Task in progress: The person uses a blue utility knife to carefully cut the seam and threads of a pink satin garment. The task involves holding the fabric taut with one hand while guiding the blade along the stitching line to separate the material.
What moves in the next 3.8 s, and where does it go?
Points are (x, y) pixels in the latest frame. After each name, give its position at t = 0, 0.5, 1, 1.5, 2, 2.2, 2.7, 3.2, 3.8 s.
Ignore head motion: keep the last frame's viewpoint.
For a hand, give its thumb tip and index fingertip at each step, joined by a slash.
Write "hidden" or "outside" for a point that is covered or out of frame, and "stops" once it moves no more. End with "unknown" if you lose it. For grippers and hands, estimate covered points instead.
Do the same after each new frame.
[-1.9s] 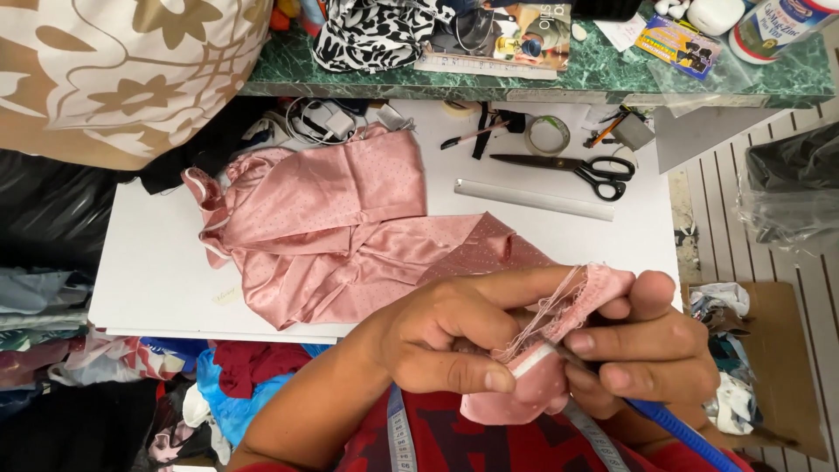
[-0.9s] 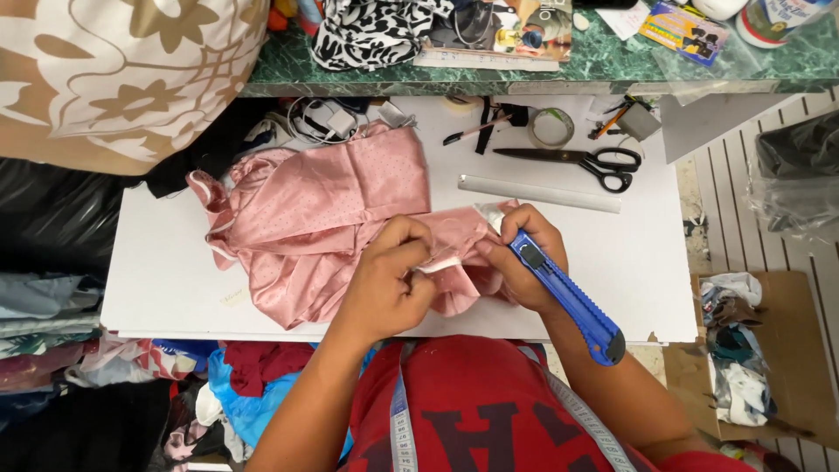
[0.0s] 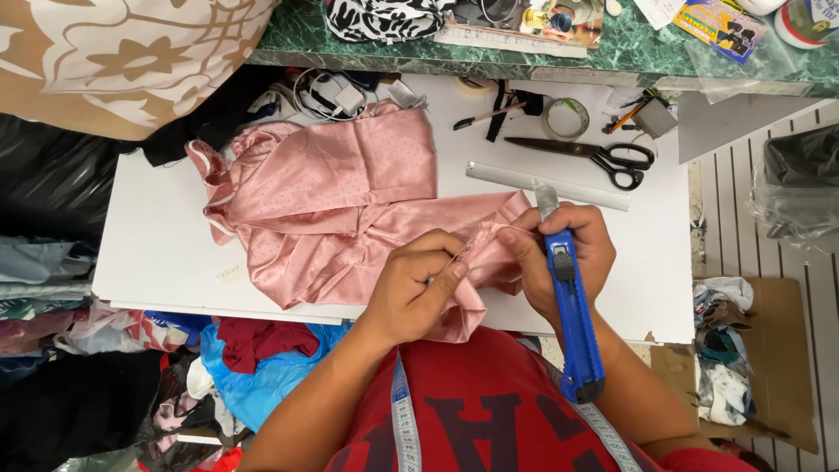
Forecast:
pink satin garment: (371, 219) (361, 226) (357, 229) (361, 231) (358, 236) (358, 237) (364, 236) stops
blue utility knife: (569, 302) (613, 323) (609, 374) (628, 391) (643, 400) (631, 393) (664, 424) (644, 415) (658, 436)
left hand: (466, 260)/(453, 295) (458, 265)/(485, 292) (506, 293)/(535, 332) (517, 311)/(551, 350) (522, 329)/(560, 352) (528, 332)/(563, 355) (526, 379)/(546, 400) (515, 367)/(537, 393) (514, 405)/(509, 419)
right hand: (506, 230)/(546, 234) (515, 256)/(520, 254) (551, 322)/(580, 320) (578, 338)/(597, 341) (588, 346)/(629, 361) (577, 334)/(619, 352) (626, 379)/(654, 394) (597, 325)/(624, 367) (632, 382)/(656, 408)

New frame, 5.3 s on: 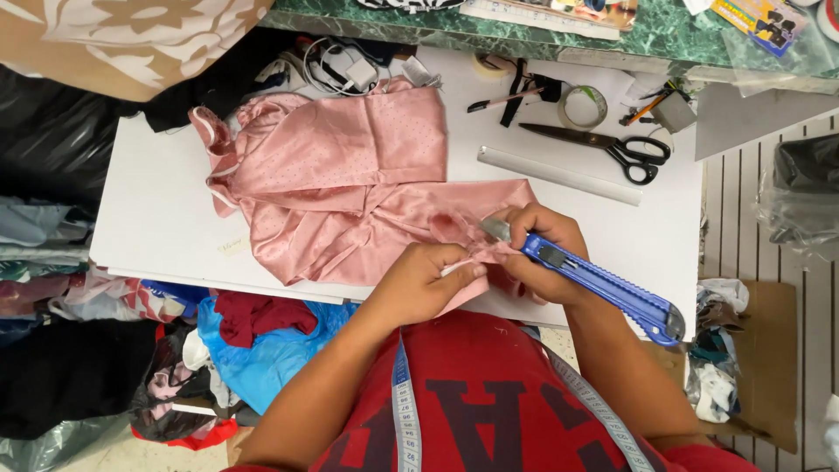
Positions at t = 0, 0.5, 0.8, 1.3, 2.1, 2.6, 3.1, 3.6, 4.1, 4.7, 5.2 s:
blue utility knife: (590, 281) (582, 289) (601, 246) (645, 364) (638, 370) (678, 381) (700, 414) (673, 394) (702, 412) (686, 412) (678, 409)
left hand: (479, 269)/(473, 278) (454, 275)/(440, 297) (485, 285)/(473, 315) (519, 237)/(555, 271) (566, 269)/(595, 284) (578, 310)/(602, 332) (547, 346)/(547, 375) (555, 333)/(537, 356) (540, 348)/(536, 374) (551, 364)/(548, 387) (516, 362)/(498, 365)
right hand: (500, 254)/(522, 250) (489, 271)/(514, 254) (504, 232)/(544, 213) (590, 303)/(577, 294) (597, 309)/(620, 305) (641, 323)/(677, 338) (671, 365)/(705, 371) (647, 336)/(668, 354) (674, 361)/(688, 369) (652, 350)/(669, 370) (643, 365)/(664, 370)

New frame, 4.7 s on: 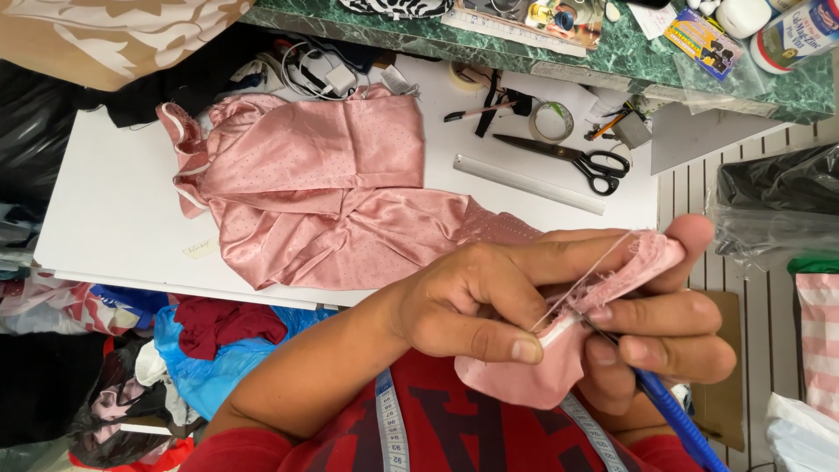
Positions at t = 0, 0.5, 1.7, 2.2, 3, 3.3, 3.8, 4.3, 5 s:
blue utility knife: (655, 393) (648, 392) (540, 279) (536, 278) (616, 376) (605, 363) (610, 366) (658, 376) (641, 382)
left hand: (533, 350)/(528, 377) (500, 349)/(480, 357) (417, 261)/(412, 269) (432, 265)/(421, 290) (490, 247)/(503, 294) (526, 261)/(538, 309) (527, 270)/(533, 302) (525, 295)/(491, 315) (525, 301)/(488, 328)
right hand: (624, 336)/(638, 356) (616, 351)/(634, 357) (461, 233)/(490, 233) (466, 228)/(495, 222) (545, 320)/(514, 311) (560, 306)/(600, 314) (551, 299)/(578, 305) (592, 328)/(622, 324) (570, 322)/(593, 329)

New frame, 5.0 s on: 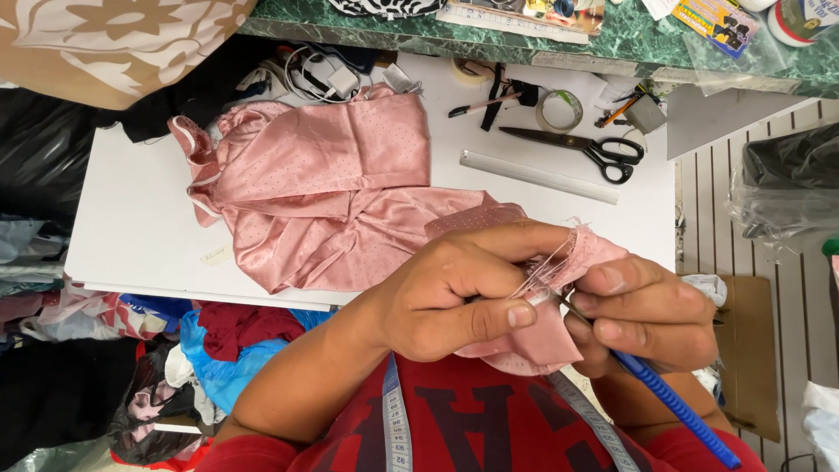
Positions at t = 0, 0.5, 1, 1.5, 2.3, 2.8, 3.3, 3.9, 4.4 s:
pink satin garment: (361, 210) (362, 208) (362, 207) (363, 208) (360, 208) (354, 210) (357, 214) (404, 203) (453, 199)
blue utility knife: (652, 383) (675, 385) (639, 385) (632, 370) (544, 274) (525, 281) (535, 273) (649, 326) (716, 323)
left hand: (526, 305)/(491, 331) (515, 324)/(495, 346) (513, 317)/(529, 341) (501, 319)/(549, 326) (460, 280)/(445, 287) (456, 249)/(454, 265) (477, 254)/(470, 273) (544, 216)/(548, 239) (641, 224)/(641, 258)
right hand: (576, 322)/(600, 329) (605, 338)/(640, 348) (572, 324)/(592, 330) (568, 319)/(581, 313) (468, 245)/(490, 240) (476, 236)/(491, 236) (469, 225)/(491, 223) (568, 263)/(556, 247) (645, 258)/(672, 253)

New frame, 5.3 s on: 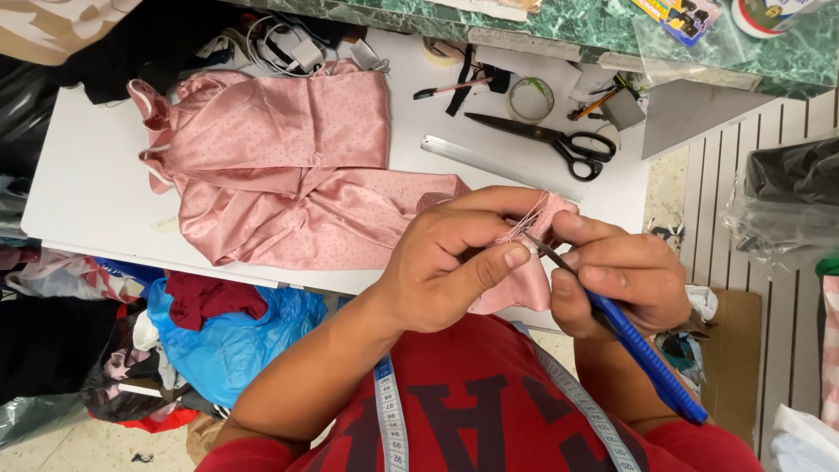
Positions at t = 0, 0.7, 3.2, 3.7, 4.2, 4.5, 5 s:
pink satin garment: (321, 190) (306, 179) (314, 180) stops
blue utility knife: (625, 334) (597, 338) (487, 226) stops
left hand: (517, 246)/(538, 265) (491, 238)/(494, 268) (345, 245)/(343, 261) (348, 248)/(335, 267) (362, 257)/(355, 273) (358, 257)/(349, 274) (350, 250)/(353, 261)
right hand: (559, 276)/(588, 269) (547, 278)/(561, 272) unknown

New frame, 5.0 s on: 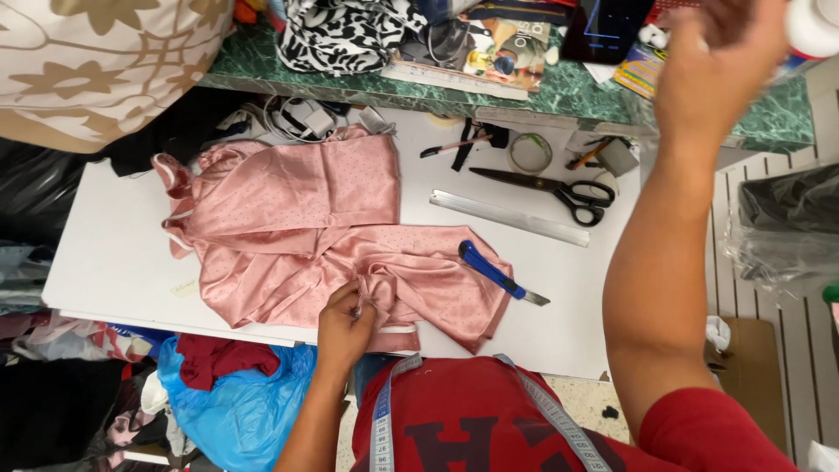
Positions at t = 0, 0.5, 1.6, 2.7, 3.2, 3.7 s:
black smartphone: (606, 26) (606, 26) (657, 7) (634, 4) (622, 17) hidden
left hand: (366, 304)/(369, 315) (364, 298)/(367, 311) (403, 295)/(405, 310) (398, 294)/(398, 310) (398, 300)/(405, 312) (401, 311)/(385, 326)
right hand: (691, 17)/outside (493, 251)/(493, 229) (673, 6)/outside (605, 47)/outside (603, 37)/(663, 10) (686, 61)/(729, 69)

